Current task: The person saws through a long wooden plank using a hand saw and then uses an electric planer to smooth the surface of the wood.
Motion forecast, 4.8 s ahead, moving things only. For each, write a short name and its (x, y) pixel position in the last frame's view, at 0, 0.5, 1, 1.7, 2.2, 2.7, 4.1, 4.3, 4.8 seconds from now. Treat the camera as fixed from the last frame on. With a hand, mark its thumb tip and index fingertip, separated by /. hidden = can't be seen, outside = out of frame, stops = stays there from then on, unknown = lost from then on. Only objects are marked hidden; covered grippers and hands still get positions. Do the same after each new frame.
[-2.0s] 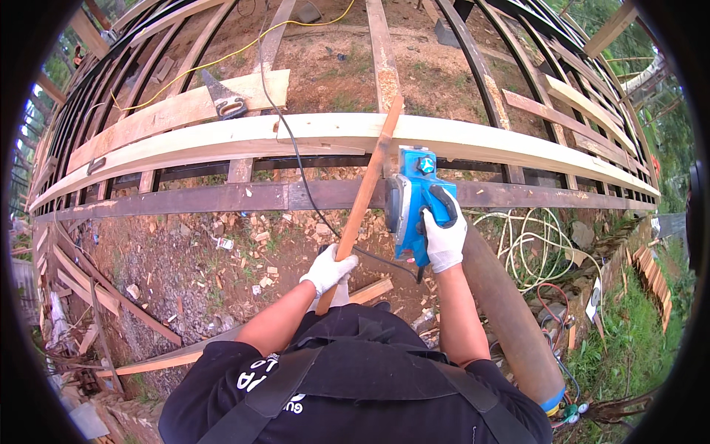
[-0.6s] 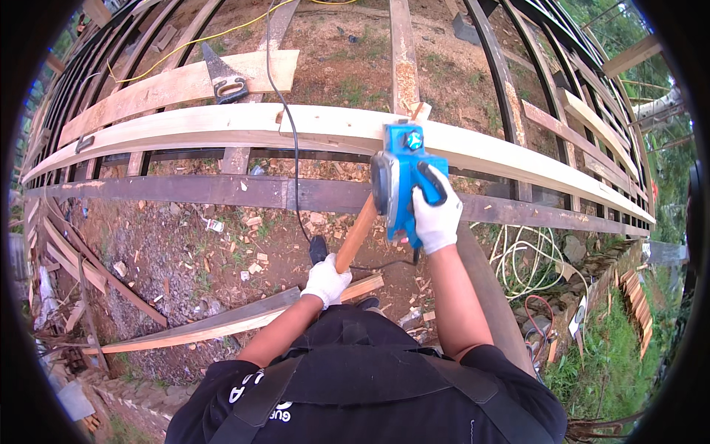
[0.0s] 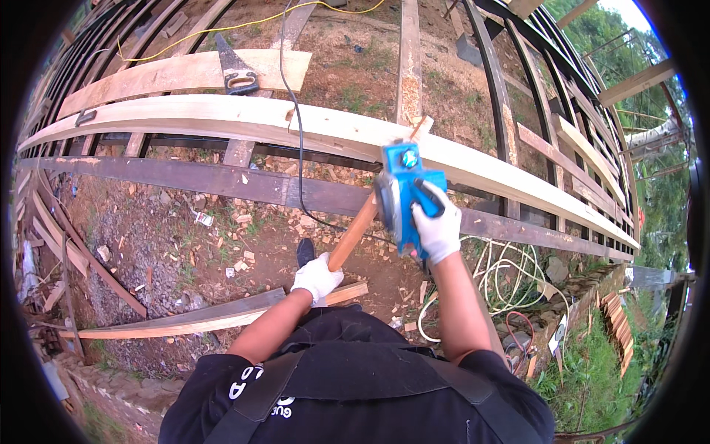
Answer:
blue electric planer: (408, 200) (446, 129) (406, 192) (406, 184) (433, 119) (404, 174) (441, 136) (449, 130) (413, 158)
narrow orange-brown wooden stick: (364, 219) (374, 207) (366, 215) (365, 211) (372, 204) (363, 209) (376, 207) (379, 206) (369, 209)
right hand: (417, 200)/(421, 180) (461, 115)/(465, 103) (412, 197)/(418, 176) (416, 183)/(422, 164) (446, 102)/(450, 92) (413, 170)/(419, 153) (450, 120)/(455, 110) (467, 115)/(470, 106) (430, 146)/(436, 133)

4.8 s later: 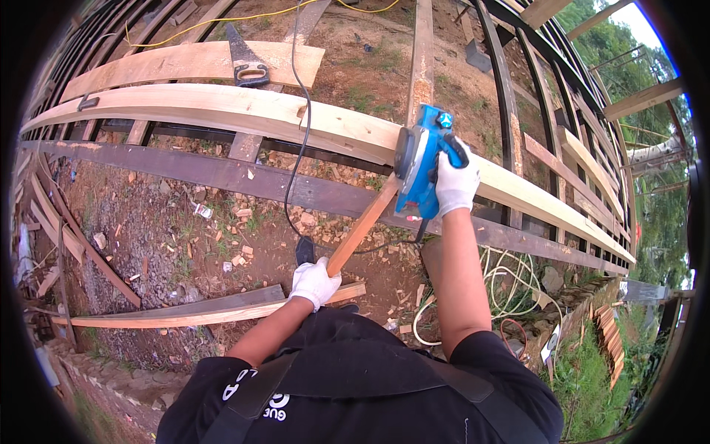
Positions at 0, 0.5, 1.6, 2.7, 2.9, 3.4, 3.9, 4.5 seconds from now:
blue electric planer: (424, 162) (401, 206) (437, 150) (469, 174) (473, 245) (455, 336) (471, 339) (460, 363)
narrow orange-brown wooden stick: (375, 210) (363, 227) (375, 215) (374, 203) (356, 219) (256, 214) (284, 293) (314, 259)
left hand: (338, 272)/(328, 267) (338, 273)/(328, 266) (339, 273)/(329, 269) (336, 269)/(324, 254) (334, 272)/(332, 266) (273, 275)/(270, 268) (280, 331)/(280, 334) (306, 294)/(309, 300)
right hand: (442, 151)/(448, 138) (406, 210)/(413, 190) (450, 141)/(454, 127) (495, 164)/(500, 156) (498, 242)/(506, 230) (477, 326)/(483, 318) (495, 333)/(501, 326) (478, 360)/(484, 354)

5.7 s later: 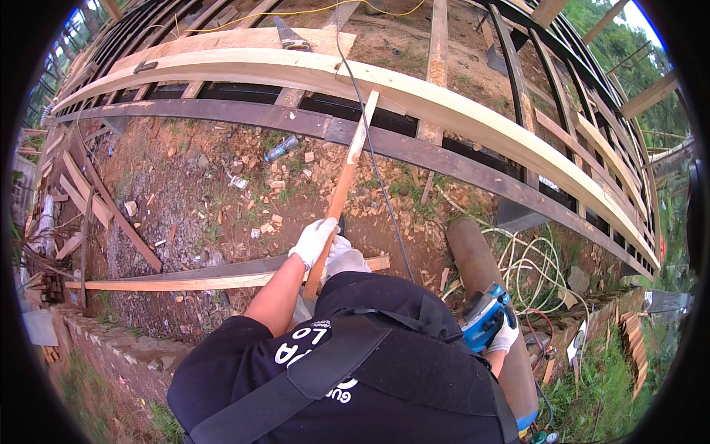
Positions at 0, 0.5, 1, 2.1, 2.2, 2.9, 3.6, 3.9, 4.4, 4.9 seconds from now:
blue electric planer: (485, 319) (488, 308) (488, 306) (444, 299) (443, 300) (446, 304) (457, 292) (462, 261) (448, 189) (417, 145)
narrow orange-brown wooden stick: (342, 190) (350, 192) (344, 184) (339, 187) (338, 185) (337, 184) (291, 217) (338, 165) (387, 173) (377, 188)
left hand: (331, 219)/(334, 230) (342, 222)/(346, 233) (338, 207)/(340, 219) (333, 198)/(335, 215) (333, 202)/(334, 217) (328, 219)/(327, 231) (285, 287)/(288, 291) (328, 237)/(320, 227) (360, 211)/(355, 225) (359, 219)/(353, 230)
right hand: (501, 311)/(505, 305) (504, 303)/(508, 296) (501, 306)/(505, 299) (459, 294)/(467, 285) (459, 295)/(467, 286) (461, 295)/(467, 287) (469, 282)/(475, 272) (477, 253)/(485, 244) (451, 195)/(460, 178) (430, 149)/(436, 135)

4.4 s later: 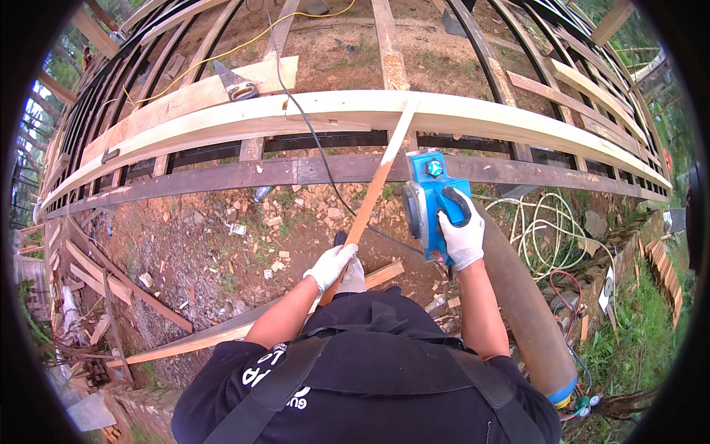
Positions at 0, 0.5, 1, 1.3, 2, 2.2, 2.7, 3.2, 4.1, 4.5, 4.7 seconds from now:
blue electric planer: (435, 206) (391, 167) (408, 116) (410, 181) (413, 121) (395, 175) (409, 105) (399, 160) (391, 176) (434, 99) (434, 93)
narrow orange-brown wooden stick: (371, 199) (366, 214) (373, 202) (375, 204) (381, 193) (374, 213) (383, 189) (378, 197) (370, 208) (383, 182) (383, 178)
right hand: (439, 213)/(445, 192) (405, 169)/(408, 150) (418, 101)/(422, 91) (419, 186)/(417, 164) (413, 110)/(414, 99) (405, 181)/(401, 161) (410, 81)/(410, 72) (405, 154)/(405, 136) (401, 178)/(399, 158) (440, 78)/(442, 70) (442, 76)/(444, 67)

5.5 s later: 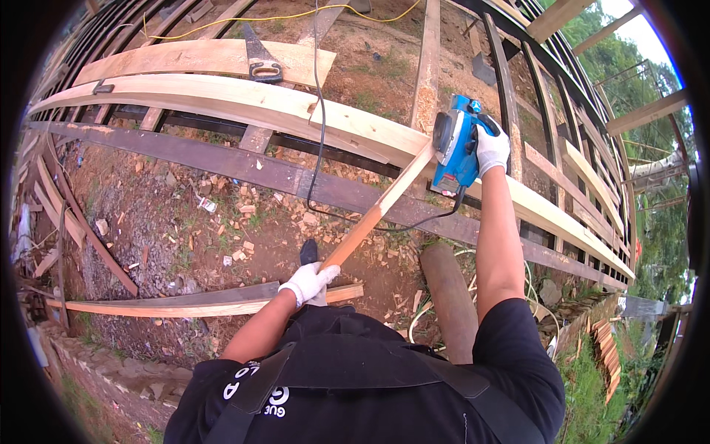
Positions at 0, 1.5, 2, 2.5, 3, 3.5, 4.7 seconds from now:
blue electric planer: (459, 144) (454, 338) (452, 341) (451, 342) (450, 349) (448, 335) (442, 341)
narrow orange-brown wooden stick: (376, 211) (310, 240) (308, 237) (306, 230) (310, 231) (307, 235) (316, 239)
left hand: (337, 273)/(328, 280) (295, 302)/(280, 295) (293, 300)/(279, 291) (290, 296)/(275, 286) (292, 296)/(276, 288) (302, 288)/(283, 283) (310, 297)/(293, 293)
right hand: (478, 128)/(481, 121) (471, 333)/(477, 325) (470, 336)/(475, 328) (468, 338)/(475, 331) (470, 343)/(474, 336) (465, 330)/(469, 321) (457, 337)/(463, 328)

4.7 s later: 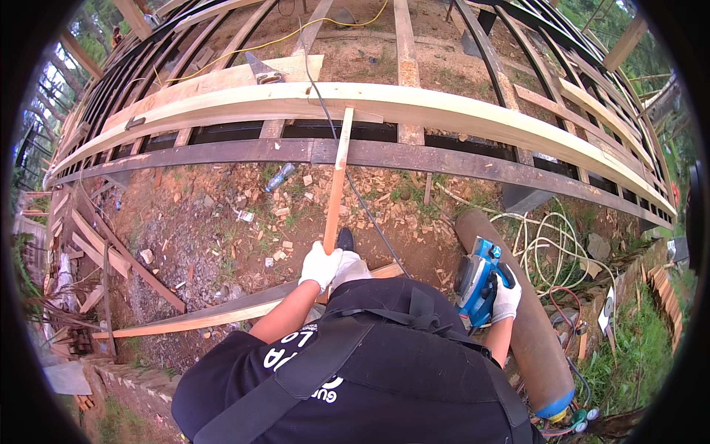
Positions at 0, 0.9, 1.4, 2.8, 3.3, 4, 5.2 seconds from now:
blue electric planer: (481, 282) (461, 217) (404, 167) (408, 135) (414, 117) (420, 105) (428, 115)
narrow orange-brown wooden stick: (336, 194) (376, 161) (374, 187) (382, 176) (383, 172) (388, 172) (389, 170)
left hand: (338, 249)/(323, 250) (361, 226)/(348, 224) (359, 230)/(347, 227) (355, 230)/(348, 228) stops
right hand: (496, 274)/(500, 263) (473, 214)/(483, 198) (411, 173)/(414, 154) (416, 137)/(416, 120) (420, 110)/(419, 98) (420, 95)/(422, 86) (439, 106)/(441, 96)

